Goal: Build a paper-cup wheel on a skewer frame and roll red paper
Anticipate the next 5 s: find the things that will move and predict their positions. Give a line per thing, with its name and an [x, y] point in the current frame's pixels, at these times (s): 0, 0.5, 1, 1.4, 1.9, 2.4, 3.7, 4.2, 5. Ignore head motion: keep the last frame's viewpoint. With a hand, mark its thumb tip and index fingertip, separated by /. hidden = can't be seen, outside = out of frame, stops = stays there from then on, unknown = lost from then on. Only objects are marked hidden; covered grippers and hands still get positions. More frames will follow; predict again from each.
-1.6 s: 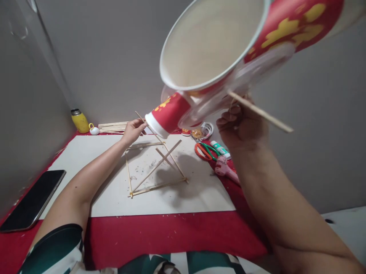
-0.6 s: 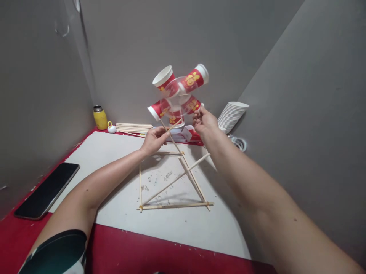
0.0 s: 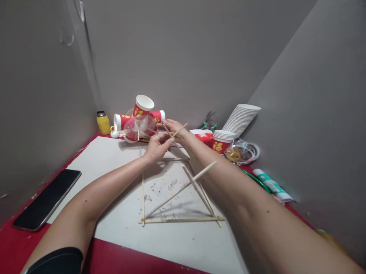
red paper-cup wheel: [140, 122] [130, 135] stops
wooden skewer frame: [177, 183] [180, 183] [172, 172] [174, 173] [180, 176] [176, 180] [173, 181] [174, 182] [175, 178]
left hand: [178, 139]/[177, 137] [179, 138]/[177, 137] [180, 135]/[177, 130] [183, 135]/[177, 130] [179, 136]/[174, 136] [177, 136]/[175, 137] [176, 139]/[177, 137] [177, 140]/[178, 137] [170, 146]/[171, 135]
right hand: [159, 119]/[164, 122] [166, 132]/[165, 128] [170, 125]/[170, 129] [213, 127]/[215, 133] [222, 180]/[210, 175] [186, 187]/[185, 187] [187, 191]/[183, 187] [185, 191]/[180, 184] [183, 196]/[174, 188]

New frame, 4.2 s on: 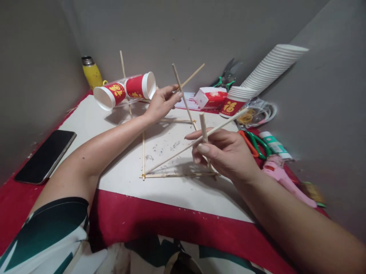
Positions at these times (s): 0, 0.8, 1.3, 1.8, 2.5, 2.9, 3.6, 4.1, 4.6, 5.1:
wooden skewer frame: [177, 141] [179, 137] [177, 137] [178, 138] [178, 135] [180, 134] [181, 128] [193, 132] [190, 133] [181, 133]
left hand: [183, 94]/[185, 91] [174, 103]/[176, 90] [169, 107]/[174, 95] [169, 107]/[173, 94] [170, 105]/[172, 92] [171, 105]/[172, 89] [173, 106]/[171, 88] [166, 141]/[165, 130] [171, 162]/[168, 164] [164, 159]/[156, 169]
right hand: [194, 146]/[186, 140] [191, 150]/[179, 145] [188, 156]/[179, 148] [199, 148]/[187, 146] [195, 153]/[188, 154] [211, 141]/[195, 150] [200, 151]/[200, 158] [193, 149]/[195, 159] [231, 126]/[199, 143] [219, 149]/[214, 150]

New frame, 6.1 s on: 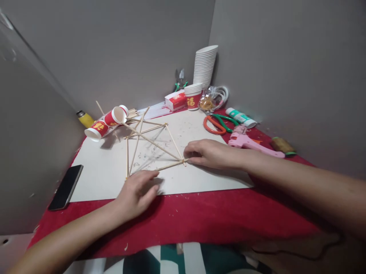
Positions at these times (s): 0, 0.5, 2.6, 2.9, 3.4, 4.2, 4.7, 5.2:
left hand: [155, 186]/[160, 176] [174, 164]/[176, 163] [180, 160]/[182, 163] [179, 162]/[183, 163] [178, 161]/[180, 154] [179, 161]/[180, 153] [175, 167]/[179, 163] [130, 178]/[134, 177]
right hand: [189, 161]/[186, 161] [192, 160]/[188, 163] [177, 150]/[179, 151] [175, 148]/[181, 152] [159, 157]/[159, 158] [163, 158]/[164, 158] [166, 157]/[167, 159] [172, 162]/[174, 163]

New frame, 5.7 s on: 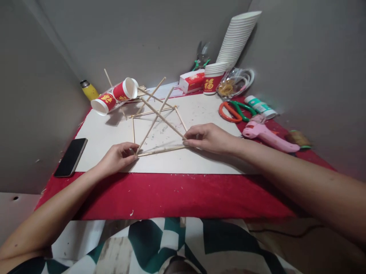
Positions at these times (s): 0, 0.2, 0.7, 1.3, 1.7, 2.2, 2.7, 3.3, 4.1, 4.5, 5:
left hand: [138, 157]/[140, 150] [138, 156]/[141, 151] [134, 131]/[136, 126] [154, 81]/[153, 90] [155, 85]/[154, 93] [155, 86]/[154, 90] [153, 88]/[152, 87] [153, 85]/[150, 90] [149, 89]/[151, 90] [146, 94]/[147, 83] [145, 96]/[145, 86]
right hand: [184, 142]/[186, 144] [183, 142]/[186, 144] [184, 142]/[186, 146] [176, 137]/[177, 138] [153, 127]/[154, 131] [149, 113]/[149, 122] [153, 120]/[151, 125] [153, 120]/[153, 127] [153, 124]/[153, 131] [154, 121]/[157, 131] [155, 124]/[161, 135]

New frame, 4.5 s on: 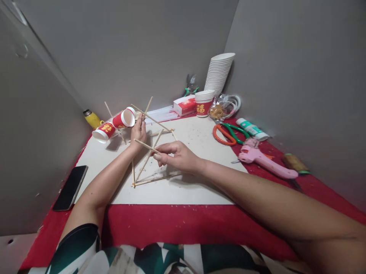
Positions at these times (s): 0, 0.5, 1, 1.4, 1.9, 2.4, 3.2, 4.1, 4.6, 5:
left hand: [144, 122]/[144, 112] [143, 124]/[143, 115] [142, 127]/[142, 118] [143, 135]/[139, 122] [136, 145]/[136, 138] [154, 153]/[155, 150] [161, 155]/[160, 151] [161, 156]/[163, 154] [160, 158]/[166, 152] [161, 157]/[166, 151]
right hand: [151, 158]/[154, 164] [152, 159]/[159, 167] [153, 159]/[162, 169] [154, 158]/[162, 169] [156, 154]/[163, 167] [161, 144]/[154, 159] [159, 154]/[159, 158] [147, 130]/[149, 124] [140, 122]/[144, 120] [142, 119]/[144, 120]

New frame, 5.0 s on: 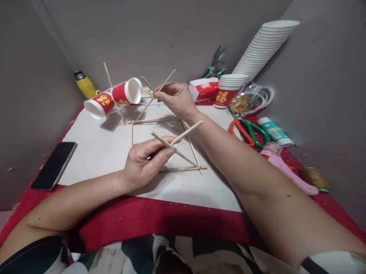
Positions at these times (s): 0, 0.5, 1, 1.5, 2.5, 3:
left hand: [175, 151]/[183, 143] [177, 151]/[184, 145] [177, 156]/[184, 138] [174, 152]/[179, 140] [178, 146]/[182, 141] [170, 150]/[171, 136]

